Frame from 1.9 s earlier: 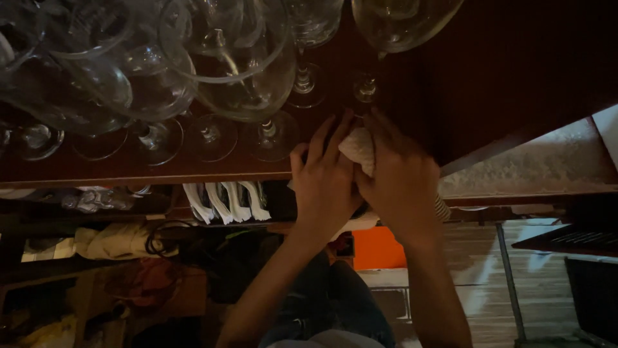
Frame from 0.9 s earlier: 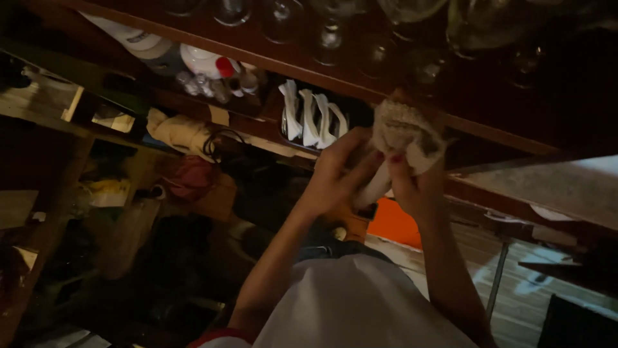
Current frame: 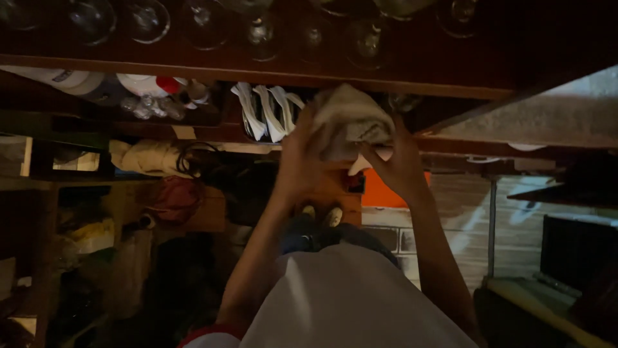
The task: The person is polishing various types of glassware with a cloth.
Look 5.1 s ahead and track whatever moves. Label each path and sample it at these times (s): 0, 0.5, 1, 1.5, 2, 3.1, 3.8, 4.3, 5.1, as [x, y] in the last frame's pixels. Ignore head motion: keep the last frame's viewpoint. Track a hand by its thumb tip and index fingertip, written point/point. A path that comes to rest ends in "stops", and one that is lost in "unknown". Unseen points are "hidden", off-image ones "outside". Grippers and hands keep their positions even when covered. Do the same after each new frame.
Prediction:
white textured polishing cloth: [351, 124] [349, 142] [366, 166] [368, 177] [351, 164] [340, 169] [335, 164] [353, 163] [361, 204]
clear tulip-shaped stemmed glass: [402, 101] [402, 101] [402, 101] [402, 101] [402, 101] [402, 101] [341, 140] [362, 142] [373, 145]
left hand: [333, 146]/[323, 102] [323, 133]/[320, 114] [364, 141]/[361, 136] [370, 152]/[367, 145] [359, 153]/[353, 147] [347, 159]/[340, 145] [344, 161]/[331, 141] [370, 169]/[354, 126] [391, 170]/[352, 119]
right hand: [360, 145]/[378, 114] [382, 146]/[388, 132] [386, 156]/[384, 147] [381, 163]/[386, 150] [365, 158]/[366, 147] [364, 158]/[373, 146] [352, 147]/[360, 143] [362, 159]/[370, 153] [388, 175]/[421, 135]

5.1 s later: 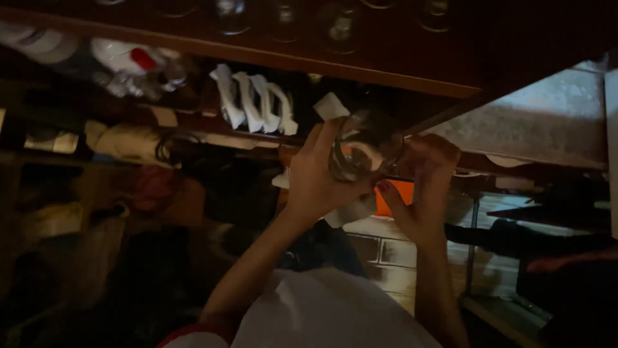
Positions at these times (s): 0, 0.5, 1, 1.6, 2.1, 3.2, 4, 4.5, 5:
white textured polishing cloth: [350, 207] [377, 180] [417, 128] [372, 127] [368, 125] [375, 116] [356, 125] [395, 114] [384, 97]
clear tulip-shaped stemmed glass: [365, 150] [356, 128] [358, 135] [356, 138] [357, 139] [350, 131] [349, 140] [344, 140] [332, 142]
left hand: [383, 175]/[349, 119] [370, 147]/[326, 101] [358, 169]/[345, 99] [367, 162]/[353, 85] [368, 166]/[343, 76] [362, 159]/[348, 74] [357, 167]/[364, 96] [346, 162]/[348, 80] [350, 171]/[354, 102]
right hand: [379, 180]/[416, 143] [363, 185]/[372, 156] [453, 138]/[492, 115] [380, 159]/[391, 125] [352, 152]/[365, 141] [396, 127]/[394, 83] [356, 156]/[357, 124] [404, 143]/[438, 95] [347, 160]/[338, 134]

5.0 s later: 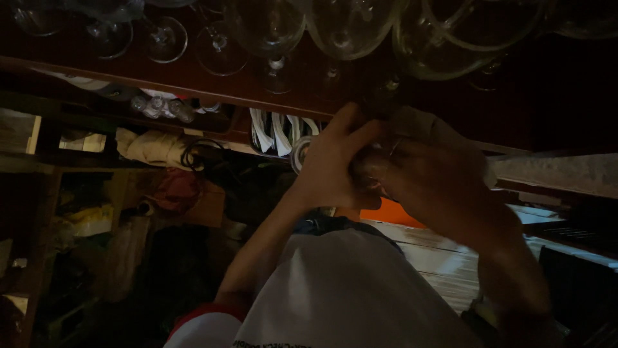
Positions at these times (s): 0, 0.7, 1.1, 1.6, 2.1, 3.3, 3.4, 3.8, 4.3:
white textured polishing cloth: [415, 130] [369, 152] [361, 154] [363, 146] [390, 148] [397, 128] [385, 139] [419, 135] [382, 143]
clear tulip-shaped stemmed glass: [355, 159] [350, 155] [350, 156] [354, 148] [353, 148] [357, 124] [350, 113] [360, 131] [333, 145]
left hand: [379, 194]/[386, 133] [378, 176]/[357, 112] [367, 183]/[363, 118] [365, 181]/[362, 113] [379, 171]/[362, 110] [359, 145]/[344, 104] [350, 136]/[329, 92] [362, 154]/[349, 99] [359, 175]/[328, 108]
right hand: [378, 185]/[371, 162] [379, 152]/[373, 129] [369, 172]/[372, 161] [377, 152]/[369, 128] [414, 125]/[404, 108] [379, 154]/[417, 114] [368, 166]/[405, 127] [405, 155]/[409, 142] [367, 165]/[380, 131]

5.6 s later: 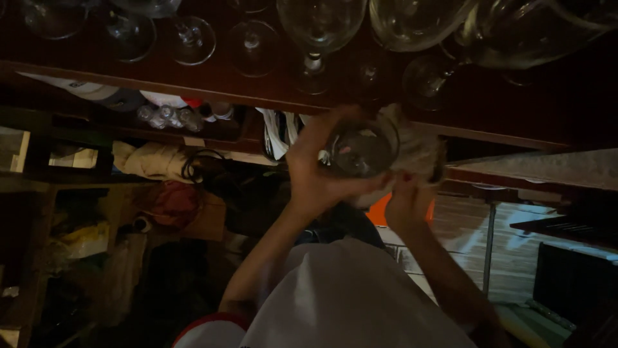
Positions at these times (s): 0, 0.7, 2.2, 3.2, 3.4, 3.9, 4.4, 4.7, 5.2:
white textured polishing cloth: [415, 155] [394, 159] [414, 147] [399, 145] [382, 157] [377, 188] [386, 190] [395, 203] [433, 203]
clear tulip-shaped stemmed glass: [359, 151] [351, 126] [365, 113] [403, 113] [396, 108] [409, 108] [410, 115] [416, 129] [434, 136]
left hand: [386, 173]/[354, 108] [385, 143]/[332, 88] [343, 158]/[331, 124] [356, 173]/[353, 117] [345, 166]/[346, 113] [380, 165]/[371, 108] [373, 173]/[363, 112] [380, 187]/[368, 125] [406, 185]/[390, 128]
right hand: [410, 169]/[412, 146] [364, 176]/[366, 161] [405, 159]/[418, 155] [398, 166]/[387, 137] [371, 176]/[363, 166] [365, 185]/[366, 177] [374, 187]/[380, 181] [400, 191]/[408, 167] [451, 188]/[464, 164]

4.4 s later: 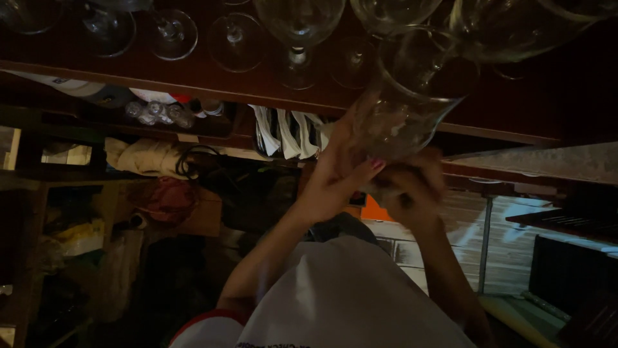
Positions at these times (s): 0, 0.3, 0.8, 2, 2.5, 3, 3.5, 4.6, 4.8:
white textured polishing cloth: [386, 184] [394, 197] [434, 195] [487, 176] [453, 178] [424, 173] [423, 154] [285, 167] [263, 174]
clear tulip-shaped stemmed glass: [410, 106] [417, 120] [435, 128] [492, 91] [493, 71] [485, 41] [491, 19] hidden hidden
left hand: [373, 166]/[362, 104] [380, 180]/[367, 117] [406, 178]/[390, 120] [469, 128]/[460, 54] [423, 134]/[441, 109] [419, 137]/[433, 101] [407, 137]/[418, 94] [265, 154]/[254, 143] [255, 160]/[248, 145]
right hand: [374, 180]/[380, 174] [400, 184]/[408, 160] [452, 180]/[465, 156] [475, 129]/[534, 78] [439, 142]/[455, 113] [423, 139]/[439, 106] [421, 133]/[434, 115] [276, 117]/[260, 91] [237, 127]/[229, 129]

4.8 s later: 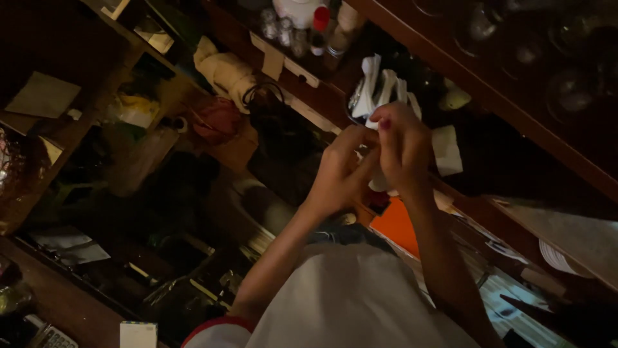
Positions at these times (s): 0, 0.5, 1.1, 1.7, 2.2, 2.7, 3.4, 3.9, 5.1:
white textured polishing cloth: [379, 169] [369, 141] [394, 148] [383, 134] [400, 179] [381, 161] [425, 160] [402, 138] [422, 148]
left hand: [377, 153]/[378, 137] [360, 140]/[359, 122] [384, 156]/[381, 138] [352, 133]/[353, 101] [399, 162]/[407, 142] [373, 132]/[384, 133] [369, 152]/[379, 131] [373, 148]/[369, 140] [406, 163]/[401, 133]
right hand: [384, 118]/[375, 115] [371, 131]/[376, 100] [414, 140]/[411, 142] [418, 152]/[428, 149] [414, 148]/[405, 135] [405, 171]/[412, 153] [467, 149]/[454, 126] [435, 136]/[447, 138] [422, 144]/[433, 138]

